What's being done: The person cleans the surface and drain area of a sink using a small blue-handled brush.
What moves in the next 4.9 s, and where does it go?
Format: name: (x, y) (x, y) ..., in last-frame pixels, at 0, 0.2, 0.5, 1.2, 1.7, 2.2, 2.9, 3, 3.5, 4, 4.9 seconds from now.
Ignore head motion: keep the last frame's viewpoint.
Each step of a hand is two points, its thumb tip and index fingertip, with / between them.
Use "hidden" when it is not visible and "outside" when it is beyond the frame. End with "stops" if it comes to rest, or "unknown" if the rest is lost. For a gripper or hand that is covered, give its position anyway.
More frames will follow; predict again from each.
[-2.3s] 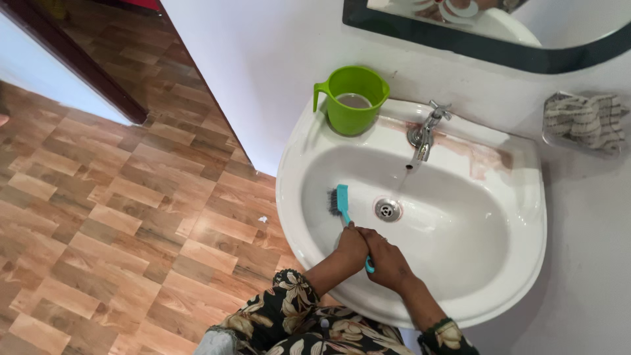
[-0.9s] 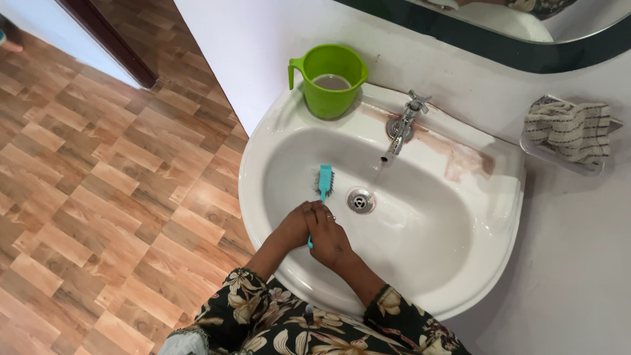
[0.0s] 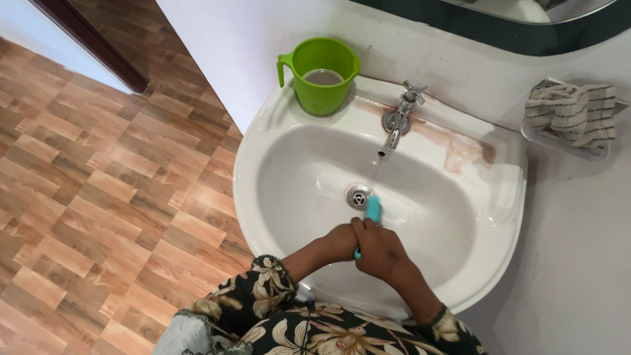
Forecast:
small turquoise scrub brush: (370, 220) (378, 243) (369, 213) (317, 221) (306, 204) (329, 194) (356, 214) (337, 202) (343, 198) (335, 195) (356, 214)
left hand: (361, 248)/(359, 243) (367, 270)/(369, 264) (373, 241)/(376, 233) (336, 243)/(338, 239) (324, 224)/(325, 221) (336, 222)/(337, 216) (343, 239)/(344, 233) (336, 227)/(338, 220) (336, 224)/(342, 211) (334, 224)/(341, 210) (333, 240)/(331, 235)
right hand: (363, 253)/(356, 226) (373, 280)/(369, 249) (375, 252)/(365, 219) (339, 253)/(328, 219) (323, 238)/(314, 209) (335, 234)/(324, 201) (348, 249)/(343, 223) (340, 240)/(332, 211) (337, 236)/(327, 208) (333, 234)/(324, 206) (337, 239)/(335, 219)

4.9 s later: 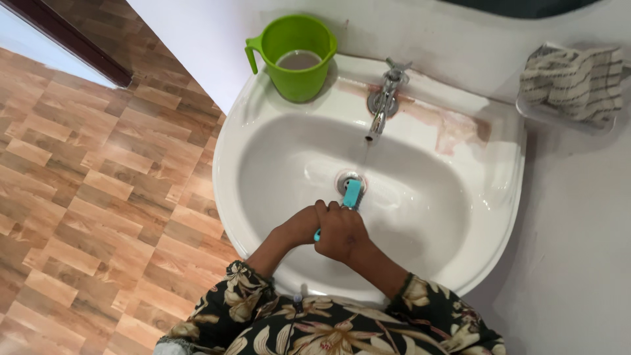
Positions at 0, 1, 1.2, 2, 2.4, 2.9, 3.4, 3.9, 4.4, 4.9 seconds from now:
small turquoise scrub brush: (346, 205) (381, 224) (382, 238) (308, 229) (313, 207) (306, 221) (316, 234) (340, 232) (368, 215) (373, 211)
left hand: (325, 232)/(323, 226) (380, 240)/(384, 235) (384, 253)/(382, 250) (337, 248)/(339, 243) (339, 222)/(340, 219) (334, 233)/(336, 229) (340, 250)/(341, 241) (355, 255)/(358, 244) (371, 246)/(372, 239) (372, 244)/(370, 237)
right hand: (326, 233)/(324, 213) (381, 239)/(371, 209) (391, 257)/(378, 225) (348, 253)/(330, 216) (342, 237)/(330, 202) (341, 246)/(325, 211) (356, 254)/(338, 224) (367, 263)/(350, 234) (373, 252)/(364, 227) (374, 247)/(365, 225)

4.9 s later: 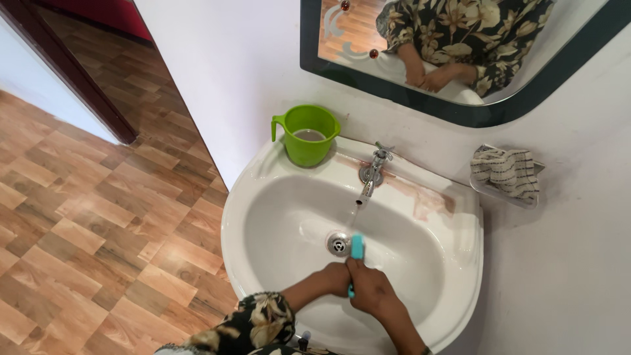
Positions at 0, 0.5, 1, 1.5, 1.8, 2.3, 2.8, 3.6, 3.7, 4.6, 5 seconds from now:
small turquoise scrub brush: (356, 260) (341, 264) (317, 276) (310, 274) (311, 265) (302, 277) (299, 276) (313, 243) (319, 262) (404, 217) (413, 223)
left hand: (352, 295)/(350, 290) (356, 297)/(351, 292) (335, 304)/(336, 296) (324, 297)/(327, 289) (319, 290)/(320, 286) (317, 303)/(321, 291) (320, 299)/(321, 293) (319, 266)/(319, 259) (319, 285)/(322, 273) (420, 245)/(423, 243) (422, 229)/(423, 228)
right hand: (356, 288)/(349, 267) (362, 294)/(355, 270) (348, 302)/(339, 273) (334, 302)/(324, 270) (335, 287)/(326, 256) (330, 298)/(320, 264) (334, 301)/(325, 265) (322, 274)/(315, 242) (326, 293)/(317, 259) (431, 251)/(421, 218) (434, 243)/(423, 223)

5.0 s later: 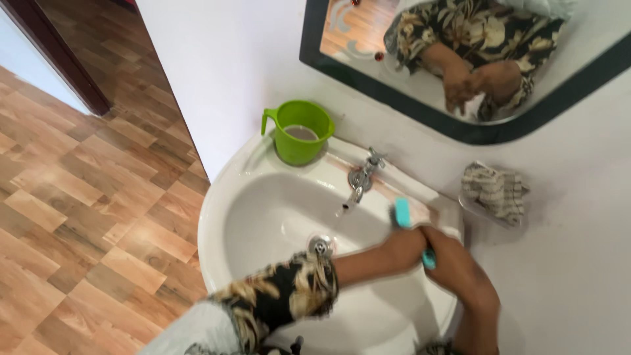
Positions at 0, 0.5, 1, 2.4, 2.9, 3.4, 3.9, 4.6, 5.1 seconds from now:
small turquoise scrub brush: (408, 229) (430, 220) (429, 238) (443, 215) (421, 238) (404, 203) (400, 211) (444, 244) (423, 220)
left hand: (416, 235)/(417, 234) (426, 249)/(431, 245) (442, 269)/(444, 264) (452, 244)/(451, 243) (433, 266)/(435, 262) (418, 232)/(419, 228) (416, 238)/(415, 235) (443, 267)/(441, 263) (432, 254)/(432, 251)
right hand: (429, 253)/(419, 231) (424, 252)/(424, 236) (453, 269)/(454, 234) (462, 244)/(458, 225) (453, 270)/(447, 240) (432, 237)/(429, 210) (427, 243)/(421, 214) (455, 275)/(456, 244) (444, 255)/(444, 230)

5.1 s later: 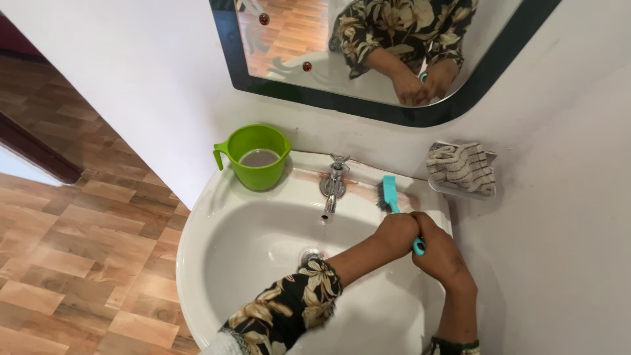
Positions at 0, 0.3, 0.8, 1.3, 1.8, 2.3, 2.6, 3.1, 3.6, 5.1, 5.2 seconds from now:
small turquoise scrub brush: (396, 211) (387, 211) (386, 202) (369, 202) (355, 204) (367, 222) (377, 207) (398, 222) (407, 205) (373, 237) (367, 263)
left hand: (415, 241)/(414, 238) (404, 236)/(405, 231) (397, 229)/(399, 222) (382, 228)/(383, 225) (369, 236)/(374, 226) (373, 246)/(379, 238) (382, 234)/(385, 228) (408, 247)/(412, 238) (414, 228)/(413, 223) (385, 262)/(389, 256) (380, 297)/(383, 291)
right hand: (420, 245)/(415, 219) (412, 242)/(406, 214) (397, 234)/(393, 209) (374, 231)/(371, 212) (367, 247)/(362, 214) (374, 259)/(374, 232) (379, 240)/(379, 222) (410, 255)/(407, 228) (414, 233)/(414, 217) (390, 280)/(387, 243) (386, 309)/(378, 268)

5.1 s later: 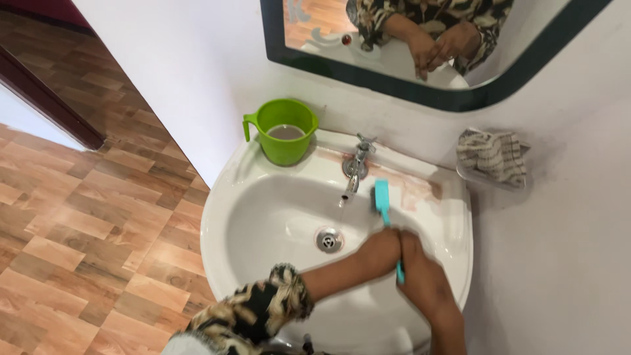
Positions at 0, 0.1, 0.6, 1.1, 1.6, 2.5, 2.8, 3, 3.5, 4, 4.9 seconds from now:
small turquoise scrub brush: (386, 225) (380, 250) (316, 251) (294, 249) (289, 235) (329, 238) (323, 240) (321, 249) (329, 267) (337, 249) (333, 236)
left hand: (397, 251)/(401, 245) (390, 284)/(393, 278) (339, 272)/(339, 270) (323, 282)/(321, 273) (313, 259)/(311, 255) (335, 269)/(336, 265) (326, 265)/(328, 260) (320, 274)/(322, 268) (330, 283)/(334, 275) (343, 273)/(345, 264) (346, 260)/(345, 254)
right hand: (403, 266)/(402, 230) (398, 295)/(392, 255) (338, 275)/(331, 248) (324, 284)/(317, 239) (310, 269)/(300, 232) (333, 269)/(326, 243) (328, 276)/(322, 247) (328, 282)/(321, 248) (334, 298)/(321, 265) (341, 277)/(330, 249) (348, 261)/(341, 243)

